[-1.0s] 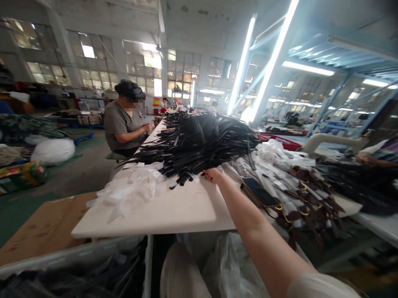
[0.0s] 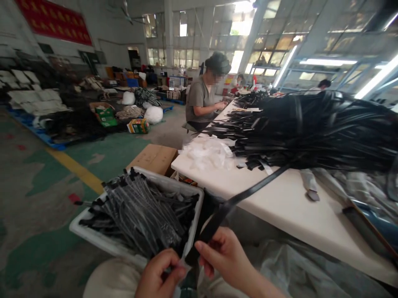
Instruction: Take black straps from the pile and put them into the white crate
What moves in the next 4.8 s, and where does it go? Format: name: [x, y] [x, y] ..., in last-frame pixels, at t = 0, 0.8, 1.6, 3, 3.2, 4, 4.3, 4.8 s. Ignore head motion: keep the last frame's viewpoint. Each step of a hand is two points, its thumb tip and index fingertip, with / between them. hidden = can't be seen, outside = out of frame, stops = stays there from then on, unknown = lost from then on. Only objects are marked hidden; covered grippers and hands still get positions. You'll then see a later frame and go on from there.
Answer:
black strap: [230, 204] [249, 241] [223, 268] [238, 286] [229, 293] [247, 263] [251, 272] [238, 273]
clear plastic sleeve: hidden hidden [137, 274] hidden hidden [188, 268] [190, 263] [200, 267]
right hand: [194, 242]/[202, 262] [202, 282]/[196, 267] [229, 275]/[226, 284] unknown

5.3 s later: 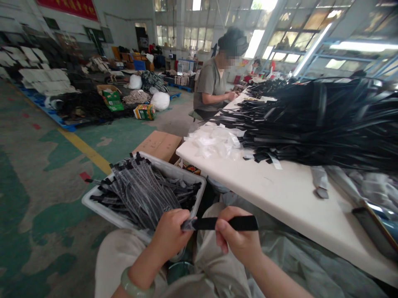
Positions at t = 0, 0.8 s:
black strap: [205, 223] [169, 199]
clear plastic sleeve: [188, 225] [167, 200]
left hand: [191, 221]/[185, 232] [169, 197]/[165, 207]
right hand: [214, 220]/[218, 232] [170, 198]/[171, 195]

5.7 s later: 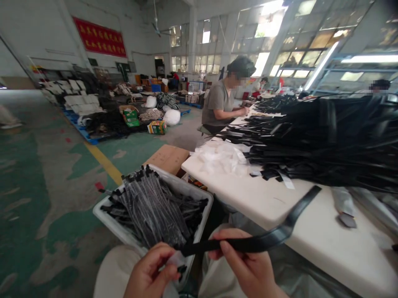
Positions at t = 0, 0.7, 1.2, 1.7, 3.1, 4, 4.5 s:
black strap: [264, 242] [252, 237] [259, 254] [254, 247] [236, 257] [259, 257] [260, 290]
clear plastic sleeve: [173, 267] [185, 267] [188, 262] hidden [134, 240] [146, 264] [149, 255]
left hand: [179, 263]/[179, 261] [182, 268]/[188, 267] [175, 259]/[186, 254] [180, 250]/[189, 254] [179, 242]/[186, 243] [187, 250]/[191, 245] [199, 268]/[204, 258]
right hand: [223, 241]/[216, 237] [204, 253]/[199, 252] [206, 260]/[198, 255] [212, 249]/[208, 253] unknown

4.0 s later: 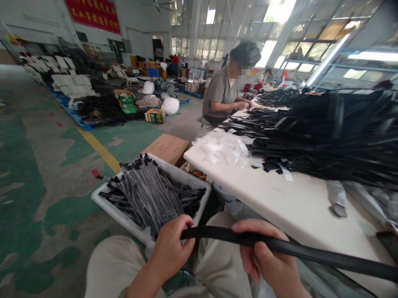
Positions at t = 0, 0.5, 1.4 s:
black strap: [264, 242] [264, 270] [179, 202]
clear plastic sleeve: [151, 247] [154, 239] [161, 248]
left hand: [191, 234]/[195, 230] [202, 251]/[207, 242] [181, 202]/[191, 176]
right hand: [250, 241]/[234, 240] [218, 267]/[215, 269] [175, 200]/[170, 201]

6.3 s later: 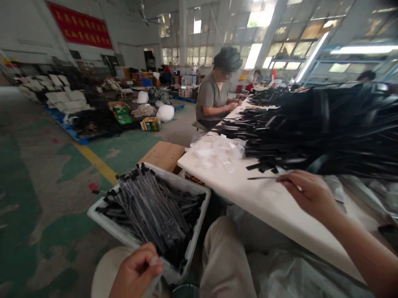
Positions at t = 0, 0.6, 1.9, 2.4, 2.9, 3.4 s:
black strap: [277, 177] [260, 244] [256, 246] [255, 245] [256, 237] [231, 250]
clear plastic sleeve: hidden [154, 273] [155, 276] [168, 282] [144, 279] [121, 277]
right hand: [282, 183]/[275, 183] [214, 261]/[215, 274] [214, 270]/[218, 285] [214, 276]/[217, 286] [217, 254]/[223, 259] [223, 249]/[227, 257]

